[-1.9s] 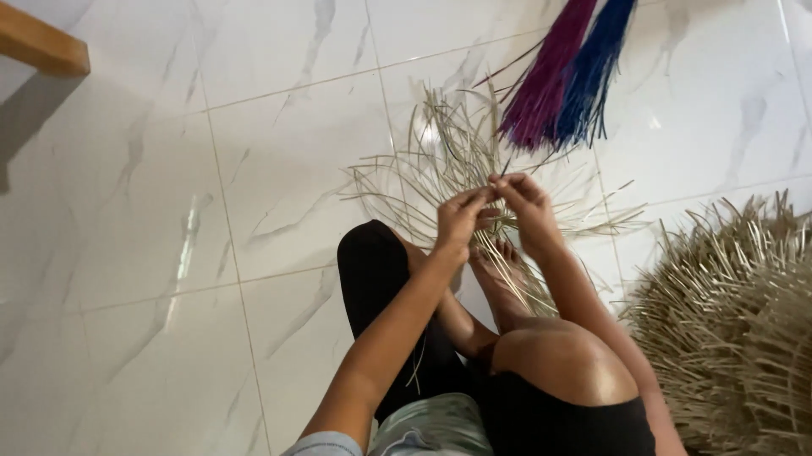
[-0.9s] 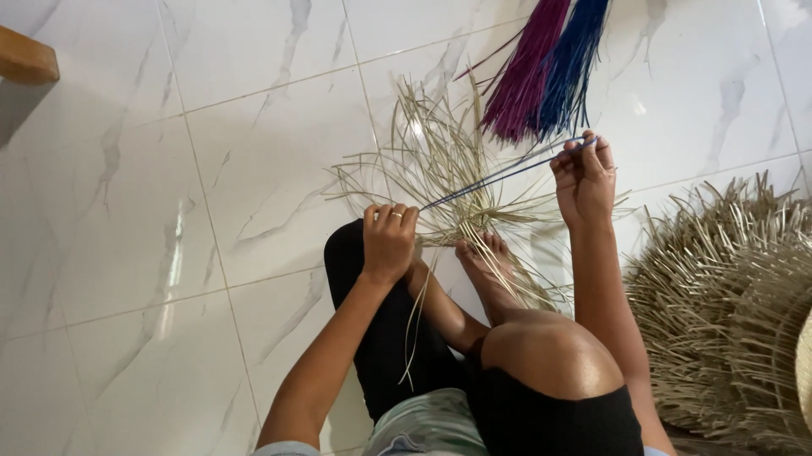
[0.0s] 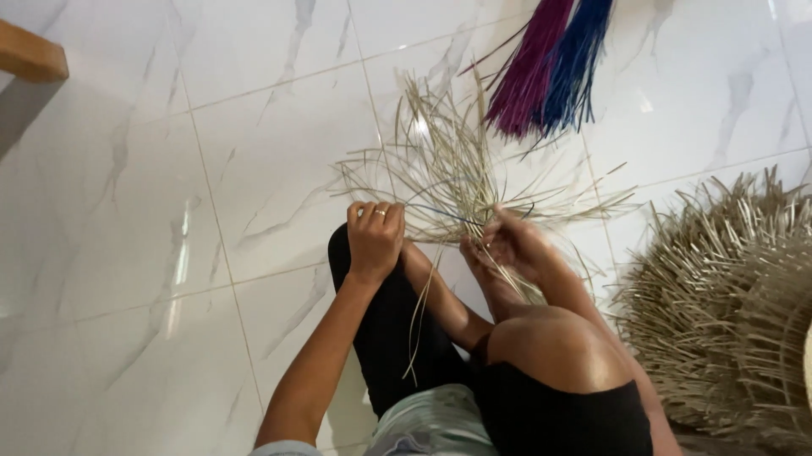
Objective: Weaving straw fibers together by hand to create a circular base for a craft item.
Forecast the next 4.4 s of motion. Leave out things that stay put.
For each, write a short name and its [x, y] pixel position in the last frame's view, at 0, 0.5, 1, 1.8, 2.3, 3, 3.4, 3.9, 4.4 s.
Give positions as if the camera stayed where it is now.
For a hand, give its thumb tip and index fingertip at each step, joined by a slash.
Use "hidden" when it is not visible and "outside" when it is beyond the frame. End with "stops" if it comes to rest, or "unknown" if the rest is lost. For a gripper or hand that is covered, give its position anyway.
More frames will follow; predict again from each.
blue straw strand: [445, 213] [448, 208] [452, 211] [469, 213] [467, 213] [466, 217] stops
left hand: [401, 203]/[400, 206] [379, 207]/[380, 208] [346, 201]/[348, 201] [468, 218]/[460, 218] [467, 220]/[465, 219] [470, 220]/[463, 221] [469, 220]/[460, 223] stops
right hand: [504, 202]/[488, 225] [556, 191]/[546, 190] [536, 215]/[534, 215] [475, 219]/[479, 216] [475, 215]/[476, 212] [473, 216]/[476, 211] [485, 240]/[488, 236] [479, 233]/[480, 230] [480, 226]/[478, 222]

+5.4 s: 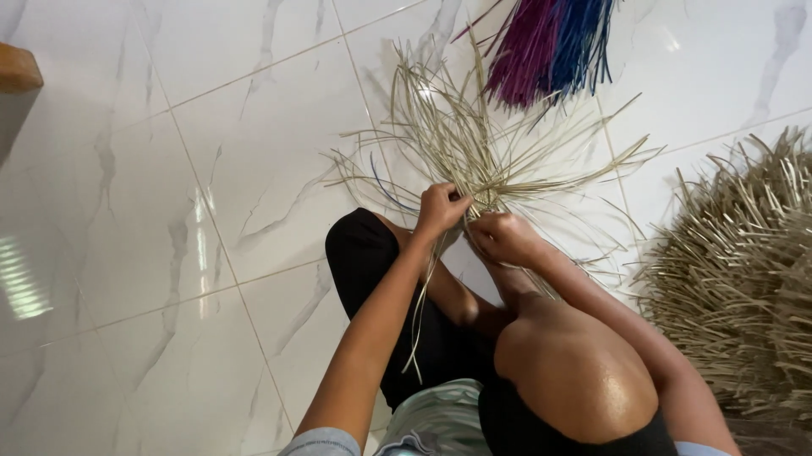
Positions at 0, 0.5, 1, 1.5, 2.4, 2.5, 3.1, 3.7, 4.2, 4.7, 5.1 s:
pale straw weaving with loose ends: [478, 195] [480, 190] [482, 190] [479, 190] [476, 188] [475, 189] [460, 188] [458, 188] [459, 188] [453, 186] [449, 186]
blue straw strand: [472, 205] [473, 196] [483, 192] [482, 199] [481, 198] [480, 198] hidden hidden [473, 195] hidden hidden
left hand: [474, 198]/[457, 206] [474, 191]/[460, 198] [474, 192]/[461, 197] [476, 193]/[462, 199] [469, 179]/[465, 182] [468, 179]/[463, 183] [455, 210]/[452, 198] [457, 200]/[454, 200] [454, 195]/[455, 192] stops
right hand: [478, 232]/[474, 225] [468, 210]/[465, 205] [486, 214]/[487, 206] [493, 194]/[499, 191] [480, 199]/[481, 196] [480, 199]/[481, 197] [467, 193]/[464, 178] [464, 194]/[474, 185] [463, 181]/[466, 166] [466, 201]/[453, 192] [450, 199]/[447, 195]

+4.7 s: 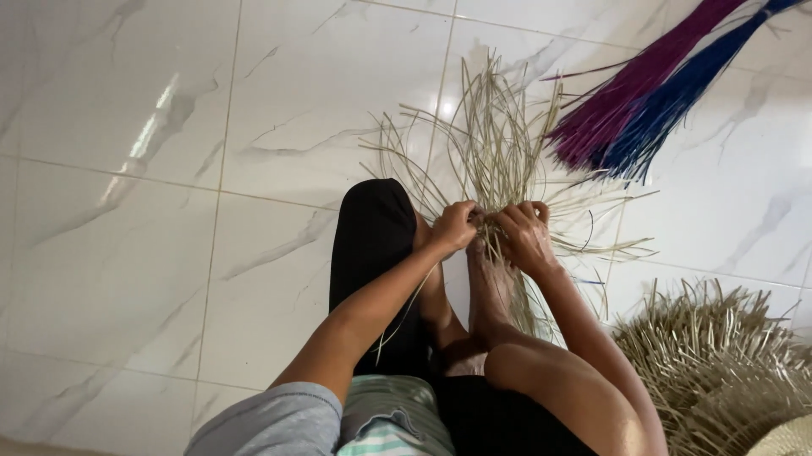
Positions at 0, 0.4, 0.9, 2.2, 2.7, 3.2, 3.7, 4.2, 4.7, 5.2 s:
right hand: [496, 232]/[492, 219] [488, 223]/[488, 219] [494, 215]/[502, 212] [494, 213]/[503, 208] [497, 226]/[500, 224] [496, 213]/[501, 210] [499, 200]/[510, 193] [497, 209]/[500, 205] stops

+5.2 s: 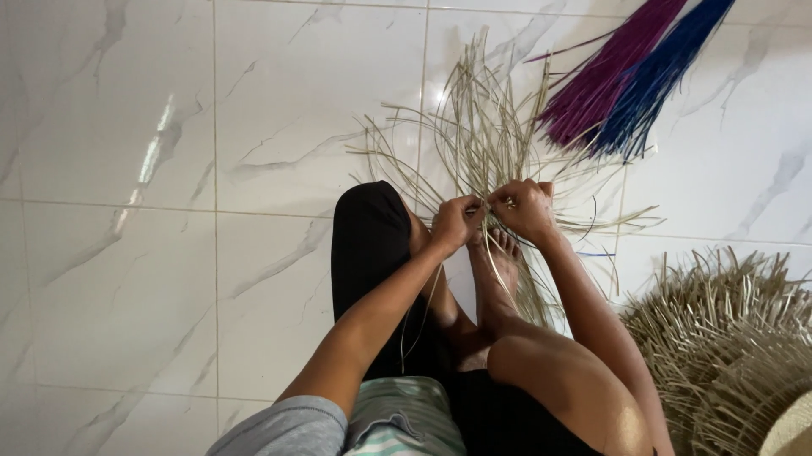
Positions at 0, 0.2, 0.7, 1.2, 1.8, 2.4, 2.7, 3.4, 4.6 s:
left hand: [487, 213]/[487, 208] [486, 213]/[485, 209] [487, 212]/[486, 209] [483, 213]/[483, 208] [488, 214]/[484, 213] [487, 215]/[481, 217] [491, 218]/[488, 219] [488, 218]/[481, 220] [464, 221]/[462, 220]
right hand: [492, 205]/[493, 203] [491, 208]/[493, 206] [492, 207]/[493, 205] [493, 201]/[495, 195] [498, 255]/[498, 257] [495, 231]/[496, 227] [499, 200]/[495, 195] [492, 246]/[493, 240] [476, 220]/[491, 206]

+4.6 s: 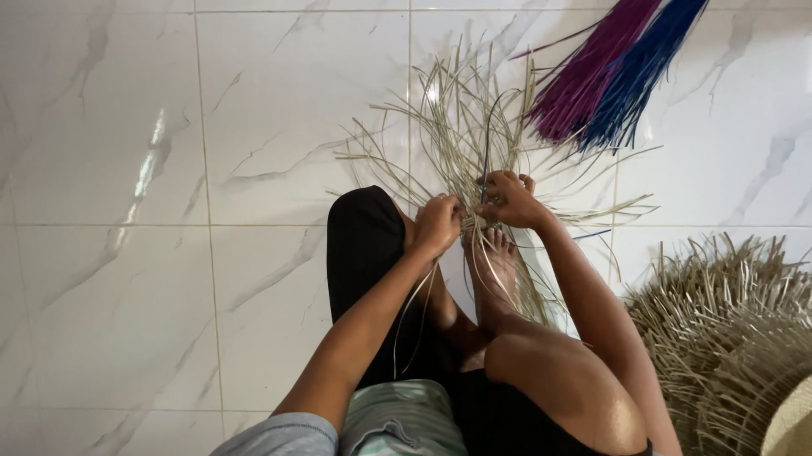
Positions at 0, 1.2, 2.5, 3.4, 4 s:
pale straw weaving with loose ends: [476, 206] [479, 208] [481, 208] [498, 211] [511, 219]
blue straw strand: [482, 203] [480, 208] [479, 206] [495, 207] [511, 221]
blue straw strand: hidden hidden hidden [589, 175] [529, 231]
left hand: [460, 215]/[458, 214] [483, 217]/[476, 212] [485, 205]/[469, 219] [497, 207]/[478, 214] [527, 228]/[520, 222]
right hand: [471, 213]/[486, 199] [478, 194]/[486, 187] [486, 215]/[493, 209] [588, 186]/[591, 192] [528, 234]/[531, 235]

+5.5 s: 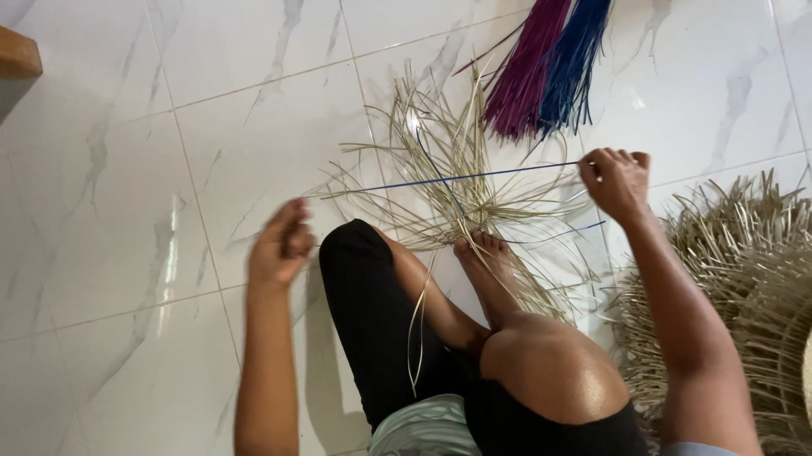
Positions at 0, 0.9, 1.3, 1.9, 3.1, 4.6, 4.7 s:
blue straw strand: [467, 176] [478, 198] [424, 171] [473, 188] [457, 220] stops
left hand: [290, 208]/[295, 199] [418, 231]/[431, 233] [404, 192]/[408, 181] [402, 213]/[407, 205] [458, 222]/[445, 217] [457, 219]/[450, 223] [459, 219]/[450, 223]
right hand: [582, 163]/[588, 164] [545, 166]/[542, 164] [559, 158]/[552, 148] [592, 163]/[581, 169] [464, 214]/[475, 214] [471, 226]/[480, 233] [468, 232]/[473, 238]

